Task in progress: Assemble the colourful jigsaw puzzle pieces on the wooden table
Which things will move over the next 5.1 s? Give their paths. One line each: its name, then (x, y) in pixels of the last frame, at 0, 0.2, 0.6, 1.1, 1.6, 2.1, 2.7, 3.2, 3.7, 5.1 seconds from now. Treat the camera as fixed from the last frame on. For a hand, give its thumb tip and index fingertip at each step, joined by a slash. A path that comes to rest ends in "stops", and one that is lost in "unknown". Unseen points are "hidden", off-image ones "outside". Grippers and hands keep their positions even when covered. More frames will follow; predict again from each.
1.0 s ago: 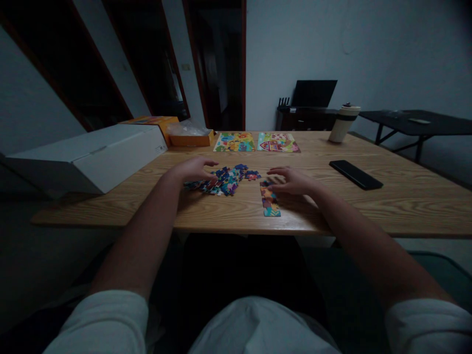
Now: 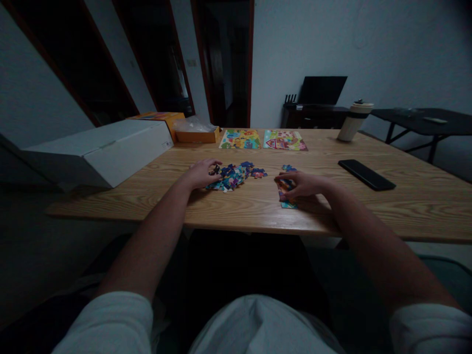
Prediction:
teal and purple jigsaw piece: hidden (224, 178) (227, 177) (264, 170) (293, 193) (294, 196) (295, 199) stops
left hand: (224, 177)/(223, 166) (230, 188)/(231, 172) (232, 189)/(235, 174) (268, 178)/(272, 161) (285, 204)/(289, 193) (283, 202)/(283, 193) (285, 207)/(292, 203) (286, 208)/(294, 205) (285, 206)/(291, 204) (235, 190)/(235, 174)
right hand: (284, 198)/(274, 181) (282, 197)/(274, 180) (284, 182)/(280, 171) (274, 171)/(268, 163) (298, 194)/(291, 193) (297, 195)/(287, 192) (296, 196)/(291, 191) (301, 195)/(298, 192) (299, 194)/(298, 191) (303, 190)/(302, 190)

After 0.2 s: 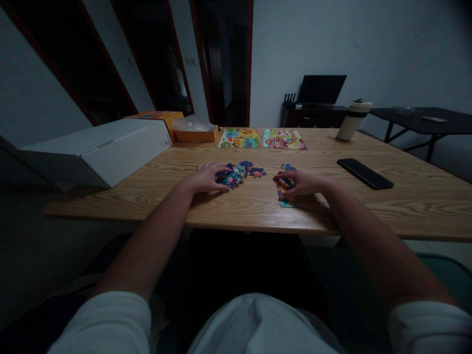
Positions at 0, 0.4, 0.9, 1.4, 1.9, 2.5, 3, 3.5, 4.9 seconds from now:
teal and purple jigsaw piece: (223, 177) (225, 177) (263, 169) (292, 192) (293, 195) (293, 198) stops
left hand: (229, 187)/(230, 171) (230, 188)/(233, 173) (267, 177)/(270, 160) (284, 203)/(288, 192) (281, 201)/(282, 192) (283, 206)/(291, 202) (285, 207)/(293, 204) (284, 205)/(290, 203) (234, 189)/(234, 173)
right hand: (281, 196)/(273, 179) (283, 181)/(279, 170) (273, 170)/(266, 162) (297, 193)/(290, 192) (296, 194)/(286, 191) (295, 195)/(289, 190) (299, 194)/(297, 191) (297, 193)/(296, 189) (302, 188)/(301, 189)

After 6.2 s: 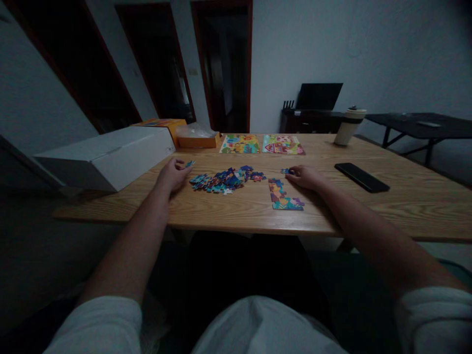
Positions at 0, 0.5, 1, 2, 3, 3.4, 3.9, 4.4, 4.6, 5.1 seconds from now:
turquoise jigsaw piece: (187, 165) (202, 181) hidden hidden hidden hidden hidden hidden hidden hidden
dark multicoloured jigsaw piece: hidden hidden hidden (213, 179) (276, 166) (277, 171) (271, 177) (250, 173) (220, 200) (218, 200)
left hand: (194, 170)/(186, 166) (208, 187)/(209, 180) (213, 186)/(216, 180) (220, 183)/(219, 176) (270, 177)/(269, 166) (272, 173)/(273, 168) (268, 176)/(265, 173) (248, 177)/(248, 174) (219, 199)/(218, 198) (223, 182)/(224, 175)
right hand: (286, 176)/(289, 173) (293, 178)/(292, 176) (293, 178)/(292, 176) (293, 178)/(292, 175) (280, 171)/(275, 174) (276, 173)/(275, 174) (277, 186)/(281, 185) (279, 188)/(277, 187) (278, 188)/(275, 188) (291, 169)/(290, 171)

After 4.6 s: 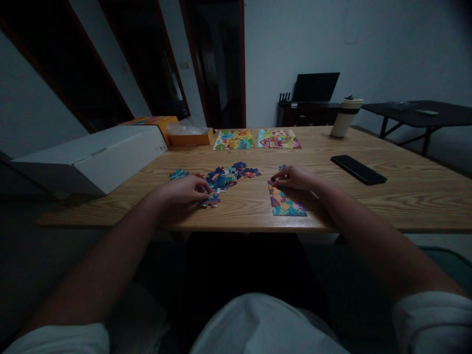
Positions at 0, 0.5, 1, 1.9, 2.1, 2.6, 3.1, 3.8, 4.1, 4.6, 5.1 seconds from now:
partly assembled jigsaw section: (280, 204) (280, 204) (280, 204) (280, 204) (280, 204) (280, 204) (280, 204) (279, 205) (265, 206) stops
blue and purple jigsaw piece: (274, 185) (274, 185) (274, 185) (274, 185) (274, 185) (274, 185) (274, 185) (264, 186) (261, 186) (257, 185) (257, 185)
teal and purple jigsaw piece: (299, 209) (299, 209) (299, 209) (299, 209) (299, 209) (299, 209) (299, 209) (295, 207) (281, 208) stops
navy jigsaw piece: hidden hidden hidden (218, 169) (220, 160) (251, 171) (282, 174) (298, 183) (293, 179) (288, 178) (288, 176)
left hand: (211, 198)/(211, 198) (216, 181)/(217, 173) (211, 178)/(211, 171) (222, 176)/(223, 166) (225, 167)/(225, 160) (253, 172)/(249, 165) (288, 173)/(281, 170) (281, 199)/(276, 189) (261, 193)/(262, 185) (235, 173)/(240, 167) (221, 190)/(226, 174)
right hand: (273, 185)/(270, 184) (286, 164)/(285, 166) (286, 169)/(285, 170) (285, 172)/(284, 173) (284, 171)/(283, 172) (282, 173)/(282, 173) (285, 175)/(281, 172) (294, 178)/(291, 179) (290, 180)/(290, 178) (282, 178)/(282, 177) (278, 177)/(279, 177)

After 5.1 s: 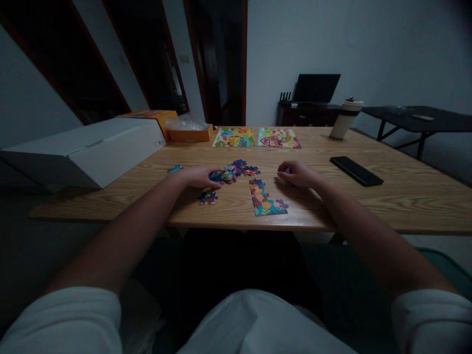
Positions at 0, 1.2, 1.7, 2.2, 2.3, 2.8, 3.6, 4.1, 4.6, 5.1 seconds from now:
partly assembled jigsaw section: (262, 203) (276, 199) stops
blue and purple jigsaw piece: (256, 183) (268, 180) stops
teal and purple jigsaw piece: (280, 206) (292, 203) stops
navy jigsaw piece: (287, 175) (277, 182) stops
maroon and teal jigsaw piece: hidden hidden hidden (189, 174) (190, 172) (202, 164) (254, 178) (260, 193) (263, 200) (264, 200)
left hand: (220, 187)/(225, 171) (201, 184)/(205, 178) (179, 185)/(181, 175) (195, 182)/(197, 173) (196, 181)/(197, 169) (203, 164)/(194, 162) (260, 171)/(253, 173) (261, 186)/(263, 188) (269, 194)/(270, 193) (268, 201)/(267, 195)
right hand: (277, 176)/(278, 176) (275, 190)/(271, 183) (275, 189)/(273, 183) (275, 188)/(273, 183) stops

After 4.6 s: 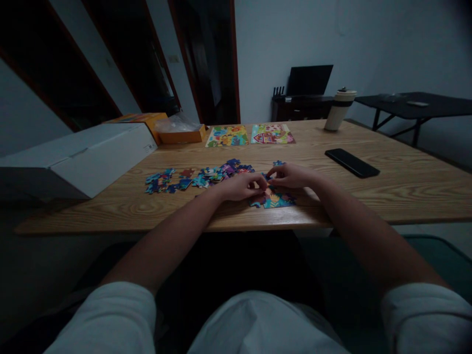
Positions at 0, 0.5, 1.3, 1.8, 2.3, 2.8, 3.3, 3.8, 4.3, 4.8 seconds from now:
maroon and teal jigsaw piece: (258, 200) (259, 199) (257, 200) (259, 200) (256, 200) (256, 200) (251, 198) (251, 190) (250, 186) (253, 181)
left hand: (264, 193)/(265, 192) (262, 200)/(262, 194) (261, 202)/(262, 194) (262, 203)/(270, 200) (258, 209)/(266, 206) (258, 208)/(265, 208) (249, 198)/(257, 195) (242, 186)/(255, 187) (254, 194)/(255, 189) (252, 184)/(259, 183)

